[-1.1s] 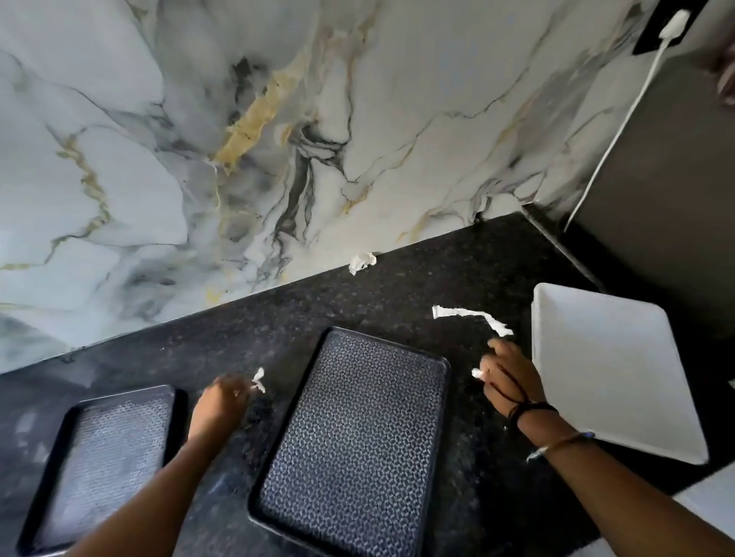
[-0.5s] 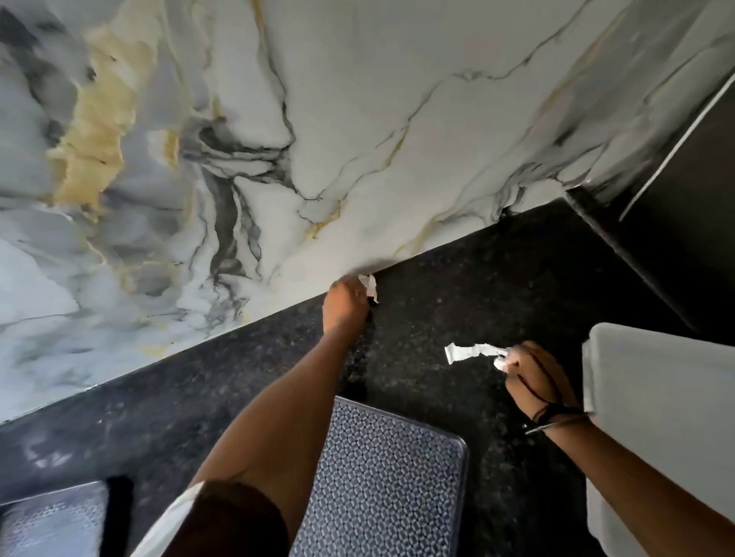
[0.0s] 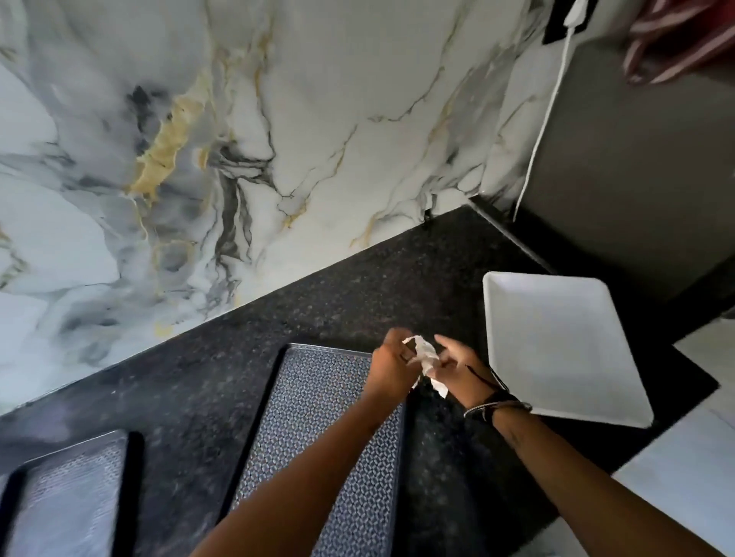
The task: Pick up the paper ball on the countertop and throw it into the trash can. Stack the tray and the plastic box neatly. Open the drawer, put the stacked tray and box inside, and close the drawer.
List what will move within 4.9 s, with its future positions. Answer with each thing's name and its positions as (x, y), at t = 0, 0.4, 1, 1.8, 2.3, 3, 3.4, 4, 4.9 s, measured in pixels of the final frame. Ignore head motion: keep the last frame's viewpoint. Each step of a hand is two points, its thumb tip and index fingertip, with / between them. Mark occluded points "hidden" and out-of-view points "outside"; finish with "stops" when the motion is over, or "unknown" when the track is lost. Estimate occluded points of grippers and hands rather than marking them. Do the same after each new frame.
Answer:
twisted white paper strip: (430, 363) outside hidden hidden hidden hidden hidden hidden hidden
large black patterned tray: (316, 454) (316, 454) (320, 456) (325, 458) (348, 514) outside stops
small black patterned tray: (65, 505) (65, 505) (65, 505) (65, 505) (65, 505) (86, 457) (344, 492) (354, 498) (354, 498)
white plastic box: (563, 347) (563, 347) (563, 347) (563, 347) (563, 347) (383, 401) (352, 488) (364, 485) (364, 485)
left hand: (419, 364)/(416, 344) outside outside (245, 545)/(233, 545) (224, 516)/(224, 521) (103, 543)/outside outside outside outside
right hand: (430, 372)/(433, 343) outside outside (375, 367)/(382, 352) (441, 444)/(457, 475) (450, 426)/(446, 415) (425, 469)/(427, 449) outside/(449, 550) outside

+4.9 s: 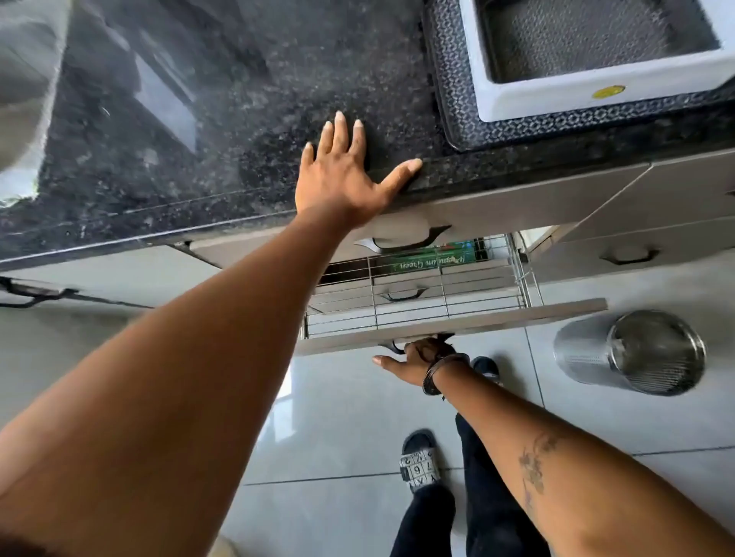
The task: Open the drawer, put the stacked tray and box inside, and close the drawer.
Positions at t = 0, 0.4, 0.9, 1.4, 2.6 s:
large black patterned tray: (574, 124) (574, 124) (574, 124) (569, 310) (419, 366)
small black patterned tray: (591, 32) (591, 32) (591, 32) (597, 151) (416, 312)
white plastic box: (597, 52) (597, 52) (586, 22) (592, 145) (415, 312)
wire basket drawer: (419, 304) (423, 358) (430, 371) stops
left hand: (413, 160)/(352, 121) (414, 154)/(355, 125) (474, 16)/(412, 85) (374, 119)/(354, 207) (327, 345)/(285, 345)
right hand: (375, 357)/(408, 360) (399, 456)/(432, 468) outside outside (505, 325)/(536, 294)

